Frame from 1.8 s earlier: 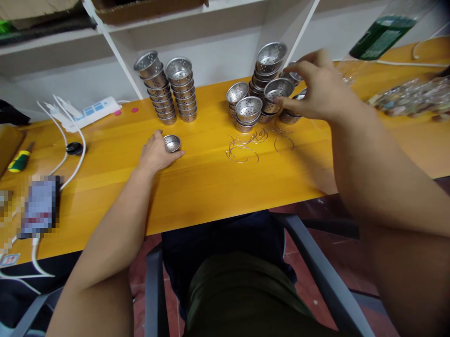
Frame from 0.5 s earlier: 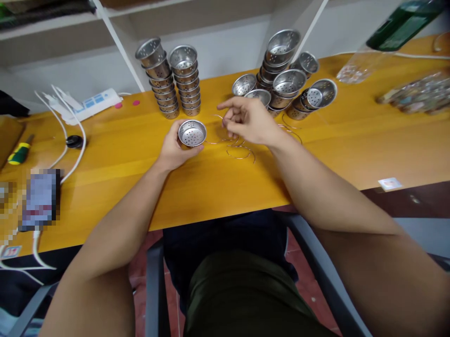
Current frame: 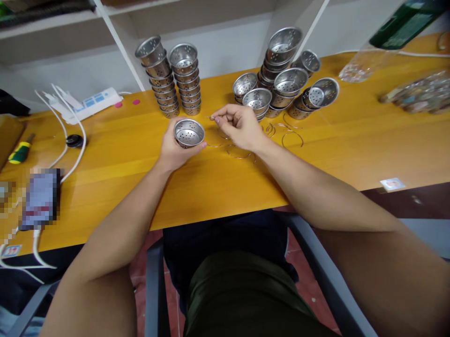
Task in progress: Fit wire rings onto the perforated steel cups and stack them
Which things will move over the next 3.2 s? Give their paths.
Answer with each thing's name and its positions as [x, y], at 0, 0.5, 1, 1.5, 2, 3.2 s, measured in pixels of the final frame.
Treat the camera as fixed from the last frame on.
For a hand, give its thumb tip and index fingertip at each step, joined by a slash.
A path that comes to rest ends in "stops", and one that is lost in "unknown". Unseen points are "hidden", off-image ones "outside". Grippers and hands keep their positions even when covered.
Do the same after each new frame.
perforated steel cup: [189, 134] [192, 136] [197, 137] [200, 138] [195, 140] [192, 134]
thin wire ring: [219, 125] [214, 125] [211, 131] [209, 131] [202, 137] [193, 132]
left hand: [207, 147]/[188, 121] [211, 150]/[191, 122] [216, 157]/[196, 123] [218, 157]/[199, 125] [211, 153]/[203, 132] [207, 147]/[191, 121]
right hand: [204, 119]/[211, 121] [202, 121]/[205, 123] [201, 126]/[200, 128] [201, 127]/[200, 128] [203, 152]/[209, 143] [201, 143]/[198, 129]

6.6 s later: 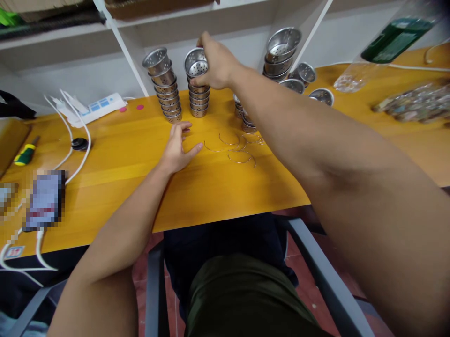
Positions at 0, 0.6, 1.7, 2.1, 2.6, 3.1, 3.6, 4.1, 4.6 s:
perforated steel cup: [197, 64] [192, 68] [200, 129] [192, 149] stops
perforated steel cup: [198, 80] [194, 84] [202, 139] [192, 158] stops
perforated steel cup: [198, 90] [196, 95] [162, 105] [151, 108] [194, 104] [231, 115] [228, 119] [207, 133] [165, 121]
perforated steel cup: [199, 96] [196, 104] [166, 118] [154, 124] [179, 108] [218, 121] [216, 126] [198, 140] [220, 116]
short stack of steel cups: [199, 108] [197, 117] [172, 134] [162, 141] [156, 123] [144, 120] [149, 109] stops
left hand: [200, 147]/[191, 127] [201, 145]/[180, 118] unknown
right hand: [197, 87]/[197, 50] [180, 98]/[190, 63] [193, 148]/[195, 121] [188, 165]/[181, 127] [175, 129]/[179, 94] [211, 130]/[222, 108] [213, 130]/[219, 112] [187, 149]/[196, 126] [208, 130]/[210, 95]

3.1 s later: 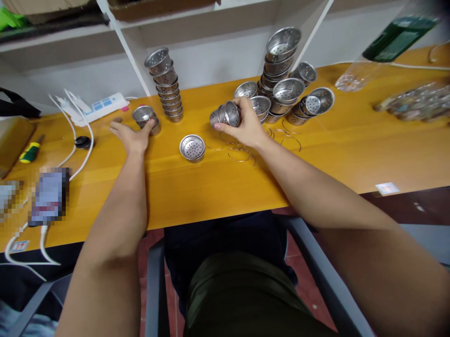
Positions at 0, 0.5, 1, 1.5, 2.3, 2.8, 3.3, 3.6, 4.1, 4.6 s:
perforated steel cup: [231, 114] [228, 118] [207, 131] [166, 120] [174, 118] [184, 121] [185, 123] [178, 129] [181, 124] [187, 132]
perforated steel cup: [218, 119] [216, 123] [198, 137] [220, 114] [208, 127] stops
short stack of steel cups: [146, 119] [152, 109] stops
thin wire ring: [214, 148] [214, 148] [214, 148] [214, 148] [214, 148] [214, 148] [216, 145] [217, 143] [216, 119] [209, 122]
left hand: [156, 118]/[127, 122] [150, 111]/[139, 116] [209, 151]/[199, 124] [186, 133]/[160, 106] [186, 135]/[162, 107] [196, 140]/[173, 108] [197, 143]/[175, 110] [200, 144]/[174, 115] [198, 135]/[176, 109] [203, 145]/[185, 117]
right hand: [212, 129]/[223, 107] [214, 128]/[220, 111] [187, 147]/[197, 125] [208, 130]/[211, 94] [217, 141]/[214, 141] [226, 156]/[223, 158] unknown

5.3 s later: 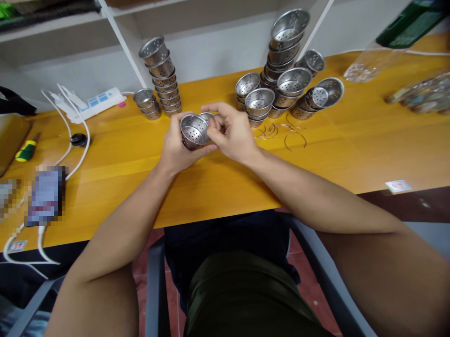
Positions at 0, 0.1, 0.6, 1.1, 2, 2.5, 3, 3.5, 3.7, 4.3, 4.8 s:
perforated steel cup: hidden hidden hidden hidden hidden hidden [192, 142] [192, 139] [181, 125] [179, 121] [185, 125]
perforated steel cup: [195, 131] [196, 132] [197, 134] [192, 133] [187, 131] [193, 133] [221, 83] [218, 102] stops
thin wire ring: [203, 124] [204, 125] [200, 130] [197, 131] [191, 128] [195, 130] hidden hidden hidden hidden hidden
thin wire ring: hidden hidden hidden hidden hidden hidden [230, 136] [230, 136] [230, 136] [225, 139] [230, 125]
left hand: [214, 154]/[191, 116] [215, 153]/[192, 116] [213, 152]/[195, 119] [214, 151]/[195, 120] [206, 146]/[188, 113] [215, 144]/[191, 113] [203, 158]/[192, 124] [200, 154]/[191, 125] [201, 141]/[176, 108] [194, 140]/[171, 105] [199, 141]/[181, 110]
right hand: [198, 126]/[198, 116] [197, 125]/[198, 117] [198, 129]/[201, 132] [200, 151]/[205, 138] [199, 144]/[197, 128] [193, 153]/[188, 121] [209, 95]/[220, 74] [218, 115]/[220, 104] [221, 114]/[223, 110] [226, 144]/[222, 141] [216, 126]/[220, 124]

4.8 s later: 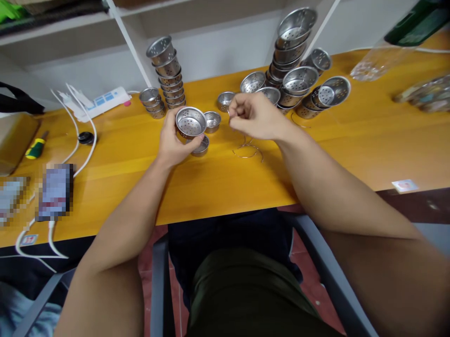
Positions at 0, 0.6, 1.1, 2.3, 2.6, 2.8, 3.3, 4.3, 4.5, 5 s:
perforated steel cup: [191, 124] [194, 129] [201, 129] [201, 135] [201, 135] [202, 134] [203, 134] [199, 130] [201, 129] [213, 78]
thin wire ring: [234, 124] [220, 116] [212, 119] [208, 132] [206, 133] [206, 133] [208, 134] [199, 128] [200, 127] hidden
left hand: [204, 139]/[185, 109] [211, 145]/[188, 113] [208, 152]/[200, 117] [214, 157]/[204, 122] [217, 153]/[204, 123] [217, 155]/[203, 123] [217, 156]/[204, 122] [215, 145]/[197, 111] [216, 149]/[196, 109] [209, 137]/[186, 98]
right hand: [220, 124]/[224, 122] [201, 111]/[211, 112] [205, 124]/[205, 120] [211, 149]/[214, 136] [205, 150]/[212, 138] [205, 152]/[213, 140] [206, 153]/[214, 141] [200, 151]/[193, 132] [203, 150]/[191, 110] [216, 100]/[206, 67]

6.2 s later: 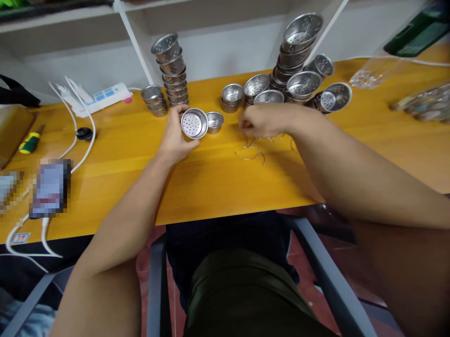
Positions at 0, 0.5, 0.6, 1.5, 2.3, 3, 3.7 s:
perforated steel cup: [194, 124] [196, 124] [197, 125] [200, 130] [208, 135] stops
thin wire ring: [247, 140] [245, 144] [245, 144] [226, 122] [216, 127] [214, 131] [212, 134]
left hand: [205, 140]/[189, 108] [210, 141]/[193, 113] [209, 142]/[192, 112] [213, 148]/[198, 119] [221, 157]/[207, 123] [221, 157]/[205, 125] [216, 155]/[205, 126]
right hand: [245, 130]/[244, 136] [255, 151]/[258, 154] [253, 154]/[257, 155] [210, 118]/[222, 115] [199, 126]/[206, 123] [202, 127]/[207, 123] [210, 143]/[217, 135]

